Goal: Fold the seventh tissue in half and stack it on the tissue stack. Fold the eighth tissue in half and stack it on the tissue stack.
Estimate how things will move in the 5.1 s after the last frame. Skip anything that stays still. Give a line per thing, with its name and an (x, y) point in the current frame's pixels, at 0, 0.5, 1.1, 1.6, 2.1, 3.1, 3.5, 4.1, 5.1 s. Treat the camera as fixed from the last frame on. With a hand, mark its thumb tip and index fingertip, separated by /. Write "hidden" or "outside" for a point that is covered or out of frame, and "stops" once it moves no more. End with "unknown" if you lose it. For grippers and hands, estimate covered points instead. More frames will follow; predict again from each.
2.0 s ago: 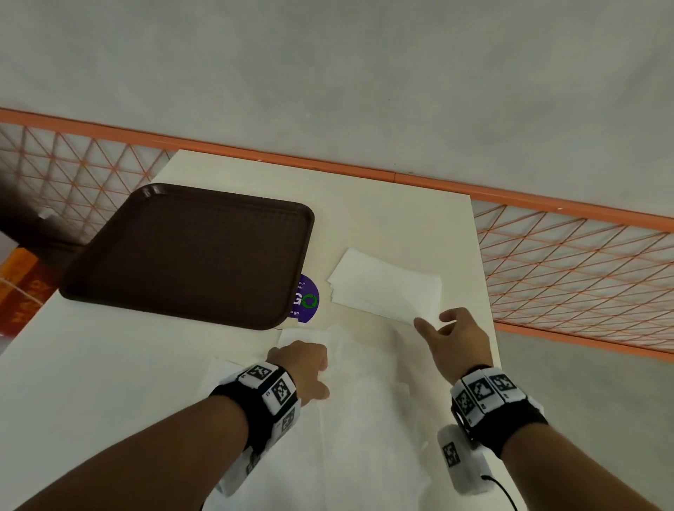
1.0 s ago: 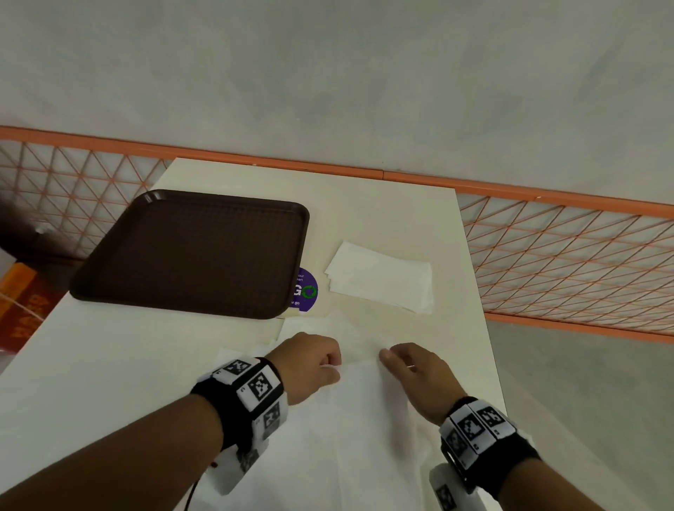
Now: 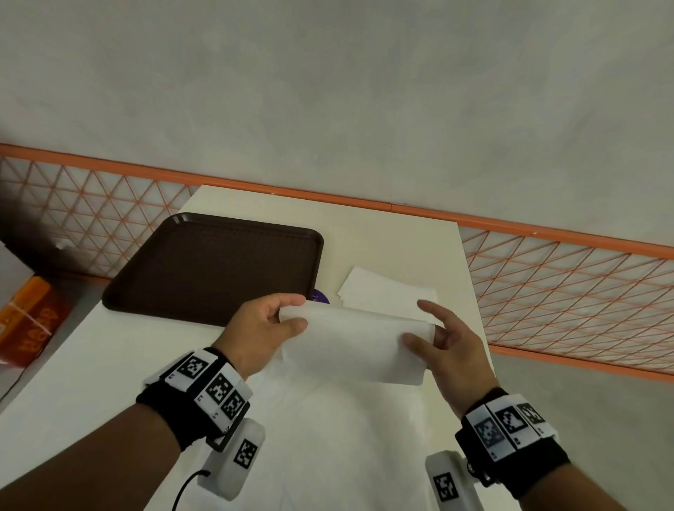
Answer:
white paper tissue: (355, 343) (341, 395) (313, 306) (356, 313) (346, 301) (350, 324) (354, 338) (390, 331) (386, 297)
left hand: (303, 321)/(306, 299) (285, 333)/(295, 328) (311, 260)/(329, 250) (323, 284)/(333, 259) (307, 283)/(316, 255) (345, 321)/(343, 292) (321, 315)/(324, 316) (316, 349)/(311, 356) (318, 371)/(310, 373)
right hand: (405, 337)/(416, 304) (393, 392)/(398, 378) (389, 416)/(409, 387) (461, 313)/(412, 314) (395, 325)/(414, 297) (366, 312)/(364, 315) (401, 312)/(406, 317) (433, 331)/(431, 333) (408, 302)/(433, 292)

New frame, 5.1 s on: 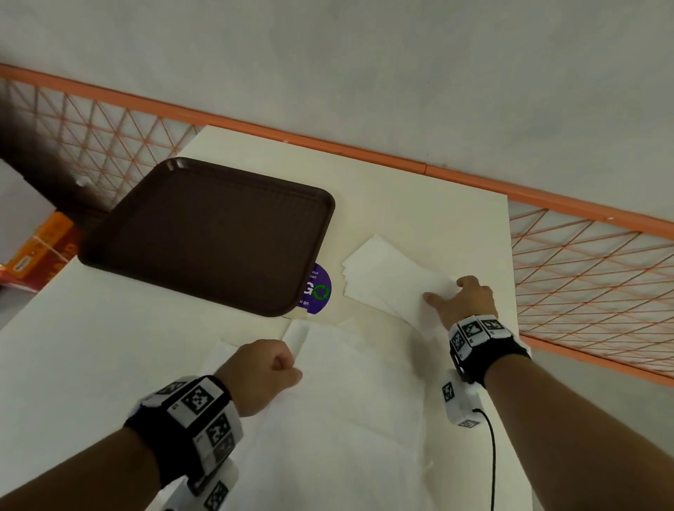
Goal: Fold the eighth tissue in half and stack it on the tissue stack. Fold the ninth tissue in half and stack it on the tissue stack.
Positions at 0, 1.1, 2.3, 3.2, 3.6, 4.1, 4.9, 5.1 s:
white paper tissue: (400, 284) (379, 292) (379, 292) (379, 292) (379, 292) hidden hidden hidden
white paper tissue: (348, 416) (347, 336) (365, 345) (360, 329) (429, 325) (411, 286) stops
white paper tissue: hidden hidden hidden hidden (348, 413) (348, 413) (352, 386) (371, 362)
left hand: (301, 369)/(289, 373) (270, 268)/(274, 245) (343, 337)/(323, 345) (287, 299)/(303, 303) (306, 323)/(308, 334) (334, 402)/(322, 365) (331, 356)/(323, 352) (334, 328)/(331, 325)
right hand: (427, 293)/(461, 284) (413, 361)/(421, 333) (369, 346)/(372, 311) (416, 341)/(407, 333) (481, 334)/(485, 337) (446, 297)/(454, 298) (456, 301)/(493, 308) (442, 342)/(453, 349)

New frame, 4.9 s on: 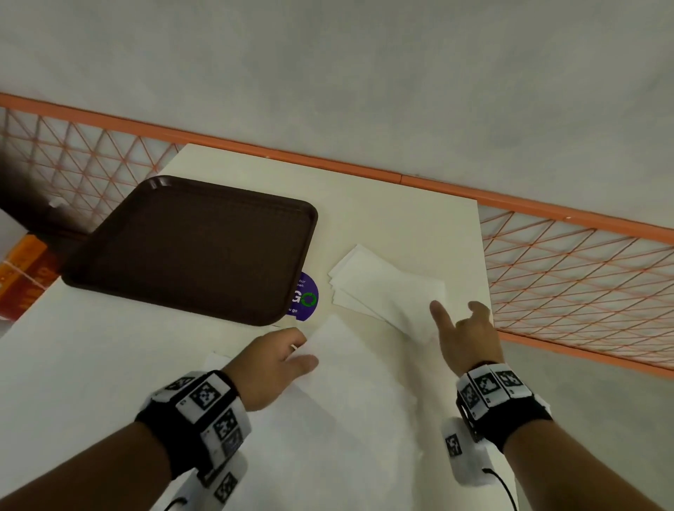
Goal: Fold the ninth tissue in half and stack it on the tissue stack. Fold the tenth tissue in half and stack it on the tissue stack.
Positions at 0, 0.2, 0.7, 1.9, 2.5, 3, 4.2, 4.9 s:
white paper tissue: (342, 385) (359, 360) (330, 379) (350, 310) (394, 271) (389, 286) (381, 299) (381, 299)
white paper tissue: hidden hidden hidden hidden (363, 419) (363, 419) (334, 420) (311, 371)
left hand: (321, 358)/(314, 355) (323, 330)/(320, 328) (280, 286)/(273, 272) (296, 269)/(305, 275) (310, 315)/(309, 326) (352, 391)/(352, 358) (328, 344)/(322, 341) (248, 295)/(249, 287)
right hand: (435, 299)/(468, 304) (422, 337)/(434, 344) (404, 343)/(427, 304) (410, 283)/(409, 286) (434, 268)/(436, 278) (412, 297)/(438, 288) (429, 375)/(398, 380) (361, 374)/(354, 371)

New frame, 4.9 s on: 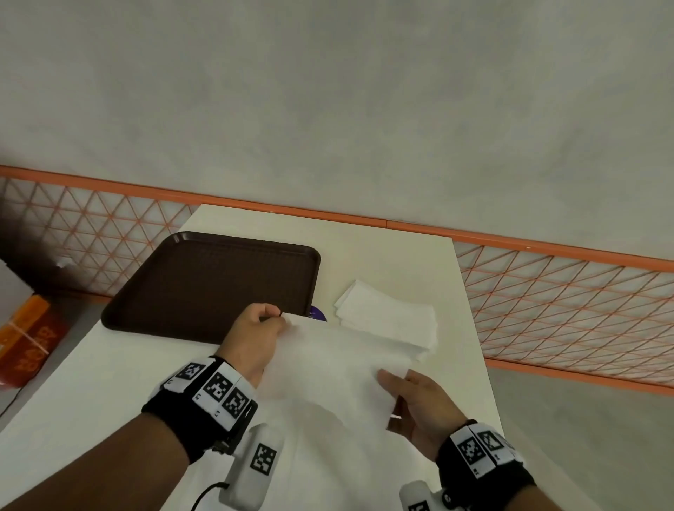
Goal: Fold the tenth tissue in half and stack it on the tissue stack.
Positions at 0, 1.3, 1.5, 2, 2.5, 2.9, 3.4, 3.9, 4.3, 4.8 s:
white paper tissue: (337, 371) (358, 357) (360, 356) (380, 363) (370, 362) (368, 372) (361, 354) (392, 374) (371, 341) (368, 339)
left hand: (281, 317)/(282, 310) (321, 346)/(326, 331) (315, 334)/(321, 327) (369, 351)/(364, 334) (356, 339)/(349, 338) (350, 340)/(343, 338) (342, 325)/(333, 330) (378, 349)/(370, 326) (335, 327)/(336, 335) (368, 312)/(361, 321)
right hand: (376, 373)/(368, 375) (396, 342)/(399, 328) (401, 340)/(405, 333) (396, 337)/(399, 332) (388, 358)/(394, 327) (360, 337)/(359, 336) (377, 333)/(373, 333) (386, 338)/(389, 345) (425, 343)/(422, 346) (426, 350)/(405, 321)

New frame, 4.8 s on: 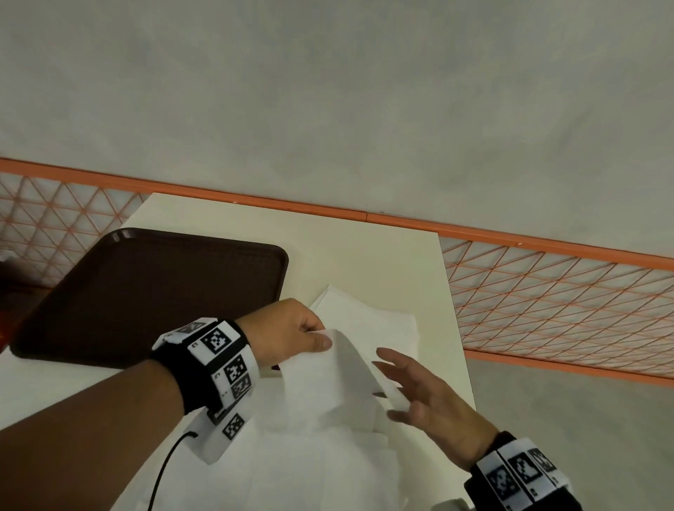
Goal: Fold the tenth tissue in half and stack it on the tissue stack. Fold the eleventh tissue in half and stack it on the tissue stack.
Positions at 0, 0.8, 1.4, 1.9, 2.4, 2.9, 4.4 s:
white paper tissue: (332, 379) (369, 336) (365, 342) stops
white paper tissue: hidden hidden hidden (333, 497) (333, 497) outside (302, 410)
left hand: (333, 343)/(324, 353) (339, 305)/(326, 314) (327, 309)/(311, 317) (316, 351)/(305, 352) (334, 483)/(332, 431) (329, 480)/(327, 446) (227, 420)/(234, 380)
right hand: (400, 412)/(378, 353) (389, 347)/(398, 363) (402, 334)/(422, 346) (405, 352)/(423, 349) (363, 487)/(369, 463) (364, 503)/(382, 469) (353, 440)/(355, 407)

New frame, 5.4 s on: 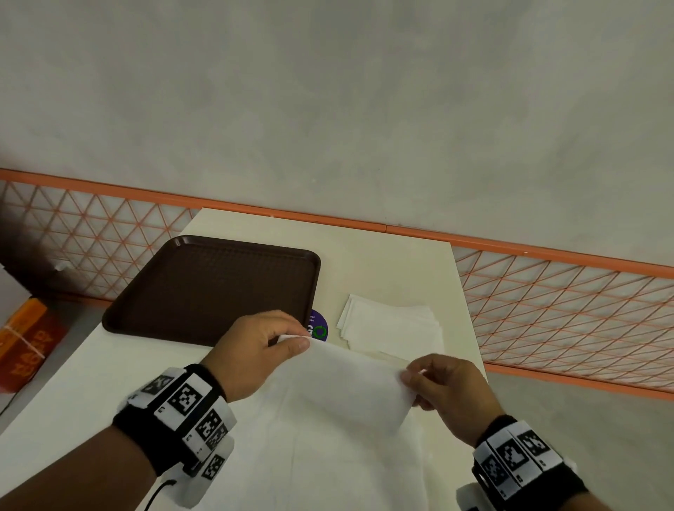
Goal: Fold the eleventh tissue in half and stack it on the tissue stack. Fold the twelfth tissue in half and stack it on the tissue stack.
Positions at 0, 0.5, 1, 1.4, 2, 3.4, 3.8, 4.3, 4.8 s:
white paper tissue: (348, 381) (346, 396) (365, 392) (383, 392) (392, 380) (395, 327) stops
white paper tissue: hidden hidden hidden hidden hidden (361, 461) (361, 461) (358, 472) (365, 432)
left hand: (306, 338)/(315, 337) (328, 345)/(332, 348) (327, 351)/(324, 341) (370, 357)/(370, 355) (351, 353)/(347, 360) (363, 384)/(353, 374) (351, 423)/(347, 394) (335, 410)/(346, 405) (345, 353)/(339, 360)
right hand: (402, 373)/(407, 380) (359, 375)/(356, 386) (397, 360)/(394, 371) (389, 361)/(385, 367) (433, 334)/(424, 353) (420, 334)/(432, 336) (399, 410)/(406, 407) (406, 422)/(414, 397) (411, 417)/(405, 423)

